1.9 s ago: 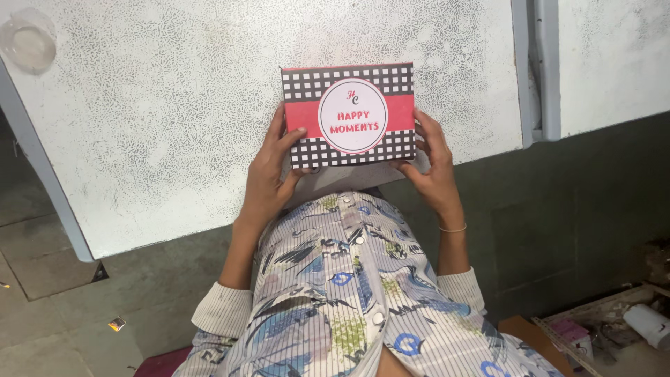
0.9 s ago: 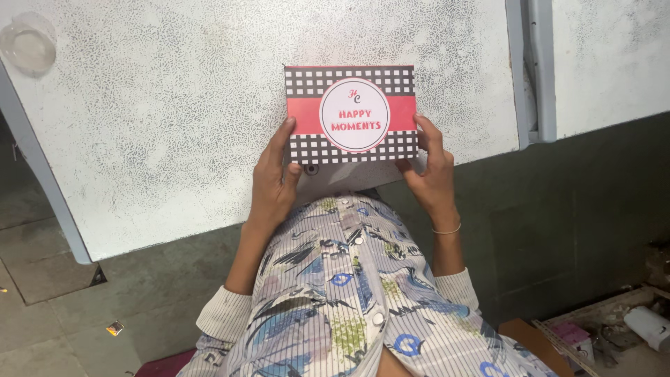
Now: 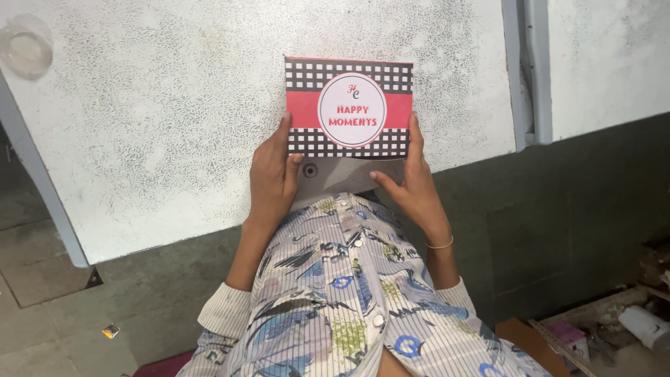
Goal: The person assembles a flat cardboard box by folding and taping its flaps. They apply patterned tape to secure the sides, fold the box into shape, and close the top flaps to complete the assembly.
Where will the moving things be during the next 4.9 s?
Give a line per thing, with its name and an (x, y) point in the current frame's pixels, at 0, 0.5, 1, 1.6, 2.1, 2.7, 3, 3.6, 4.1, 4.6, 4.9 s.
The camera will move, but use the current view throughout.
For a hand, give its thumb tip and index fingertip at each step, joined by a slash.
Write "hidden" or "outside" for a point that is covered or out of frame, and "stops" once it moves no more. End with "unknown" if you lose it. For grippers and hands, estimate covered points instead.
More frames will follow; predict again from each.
red and black checkered "Happy Moments" cardboard box: (349, 109) (354, 107) (352, 104) (356, 102) (380, 75) (373, 80) (374, 82) (374, 80) (381, 78) stops
left hand: (301, 151)/(284, 114) (293, 150)/(286, 114) (293, 112)/(279, 85) (288, 81)/(280, 44) (329, 121)/(311, 64) (346, 152)/(293, 74) (368, 149)/(297, 79) (366, 148)/(299, 81) (322, 133)/(338, 102) (321, 123)/(340, 102) (316, 127)/(336, 105)
right hand: (368, 172)/(415, 113) (316, 158)/(307, 111) (304, 163)/(285, 127) (304, 155)/(293, 129) (362, 152)/(351, 115) (348, 146)/(342, 123) (348, 145)/(342, 124) (354, 141)/(349, 120) (359, 137)/(356, 116) stops

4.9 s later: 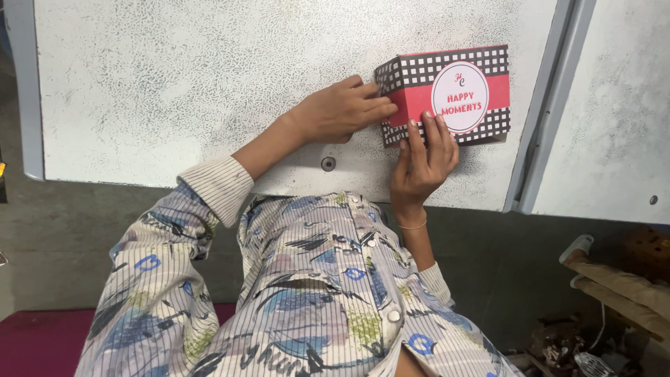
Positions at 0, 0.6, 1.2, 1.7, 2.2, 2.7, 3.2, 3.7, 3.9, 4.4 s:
red and black checkered "Happy Moments" cardboard box: (445, 96) (448, 96) (447, 96) (449, 100) (448, 97) (401, 84) (358, 61) (352, 47) (347, 43) (340, 34)
left hand: (361, 118)/(391, 105) (359, 130)/(391, 113) (365, 127)/(390, 98) (366, 135)/(395, 105) (372, 136)/(393, 108) (305, 84)/(314, 57) (384, 138)/(403, 106) (382, 131)/(400, 100) (378, 125)/(390, 98) (375, 115)/(391, 90)
right hand: (405, 140)/(410, 121) (405, 136)/(410, 117) (401, 135)/(409, 116) (401, 131)/(409, 119) (390, 129)/(408, 117) (475, 131)/(484, 110) (410, 124)/(411, 103) (386, 108)/(389, 97) (389, 93)/(389, 92) (394, 79)/(389, 84)

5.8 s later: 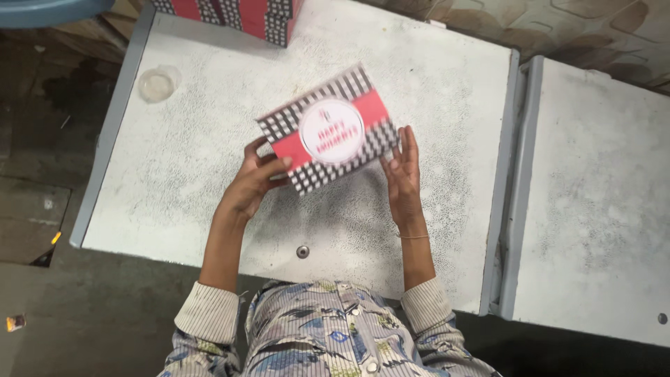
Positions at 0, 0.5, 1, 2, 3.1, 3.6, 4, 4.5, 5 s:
red and black checkered "Happy Moments" cardboard box: (329, 130) outside outside hidden hidden hidden hidden hidden outside
left hand: (290, 157)/(268, 135) outside outside (326, 245)/(317, 205) (332, 250)/(328, 216) unknown
right hand: (384, 163)/(404, 128) (348, 209)/(375, 173) (355, 212)/(394, 180) (366, 246)/(389, 219) (400, 252)/(435, 238) (387, 264)/(437, 243) (371, 258)/(413, 229) (372, 260)/(402, 236) (368, 256)/(393, 226)

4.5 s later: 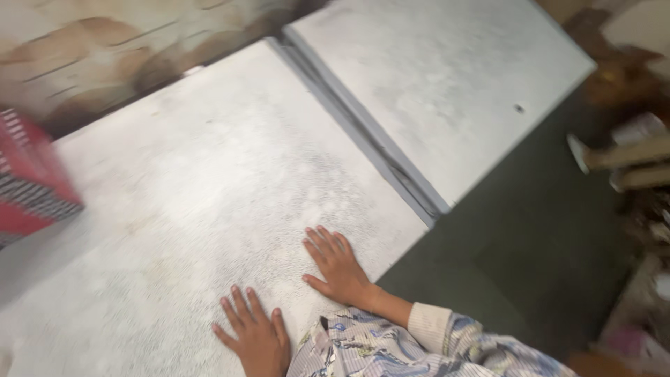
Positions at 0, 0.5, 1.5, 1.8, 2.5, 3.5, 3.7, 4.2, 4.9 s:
left hand: (276, 309)/(246, 289) (270, 308)/(242, 287) (291, 295)/(250, 274) (286, 292)/(247, 272) unknown
right hand: (304, 279)/(306, 240) (298, 280)/(292, 240) (293, 293)/(303, 237) (284, 288)/(280, 243) (285, 283)/(279, 243) (283, 281)/(278, 240) (283, 281)/(278, 240) (284, 281)/(277, 241) (291, 272)/(289, 254)

